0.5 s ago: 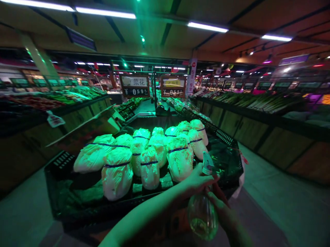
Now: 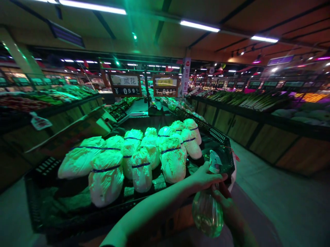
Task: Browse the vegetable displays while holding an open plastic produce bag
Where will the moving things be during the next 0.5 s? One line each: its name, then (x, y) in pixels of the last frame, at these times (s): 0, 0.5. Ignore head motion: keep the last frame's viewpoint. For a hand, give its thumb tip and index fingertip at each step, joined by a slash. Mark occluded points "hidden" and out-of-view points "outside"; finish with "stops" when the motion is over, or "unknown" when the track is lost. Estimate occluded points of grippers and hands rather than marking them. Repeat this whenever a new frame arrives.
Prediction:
clear plastic spray bottle: (209, 200) (171, 216)
left hand: (231, 178)/(220, 175) (183, 188)/(176, 180)

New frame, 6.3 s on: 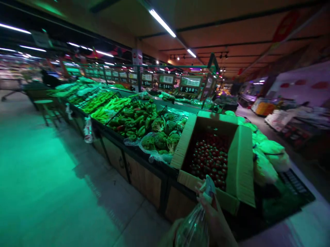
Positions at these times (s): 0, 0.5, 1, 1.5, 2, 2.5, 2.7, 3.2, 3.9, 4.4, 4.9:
clear plastic spray bottle: (196, 220) (196, 198) (195, 191) (191, 193) (191, 196) (192, 196) (192, 197) (192, 196) (211, 211) (205, 182) (197, 181)
left hand: (186, 236)/(189, 227) (197, 216)/(194, 199) (190, 202)/(188, 190) (186, 203)/(187, 197) (188, 206)/(188, 196) (187, 205)/(189, 198) (188, 208)/(189, 198) (188, 206)/(187, 197) (203, 180)/(202, 180) (202, 163)/(201, 168) (200, 162)/(200, 167)
right hand: (198, 193)/(197, 185) (192, 170)/(194, 167) (198, 168)/(201, 165) (191, 170)/(194, 169) (192, 172)/(194, 169) (192, 172)/(194, 170) (192, 173)/(194, 170) (191, 172)/(194, 168) (208, 186)/(212, 184) (202, 161)/(204, 164) (201, 161)/(201, 165)

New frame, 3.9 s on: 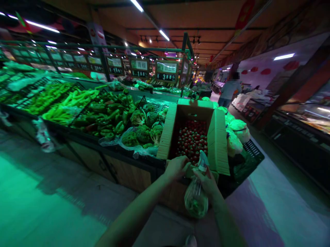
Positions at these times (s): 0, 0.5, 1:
clear plastic spray bottle: (197, 189) (191, 166) (184, 167)
left hand: (188, 165)/(188, 165) (186, 149)/(185, 154) (184, 149)/(185, 153)
right hand: (193, 169)/(197, 166) (186, 148)/(188, 150) (185, 148)/(186, 151)

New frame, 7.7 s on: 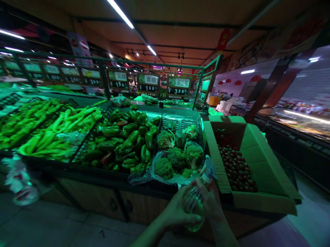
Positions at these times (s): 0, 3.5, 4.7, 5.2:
clear plastic spray bottle: (196, 199) (65, 188) (83, 171) (96, 161)

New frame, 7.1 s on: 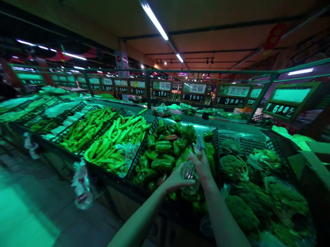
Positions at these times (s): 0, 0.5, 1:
clear plastic spray bottle: (192, 172) (192, 200) (159, 215)
left hand: (195, 183)/(191, 162) (195, 239)/(189, 192) outside/(162, 212)
right hand: (189, 151)/(192, 149) (188, 187)/(194, 172) (152, 209)/(157, 204)

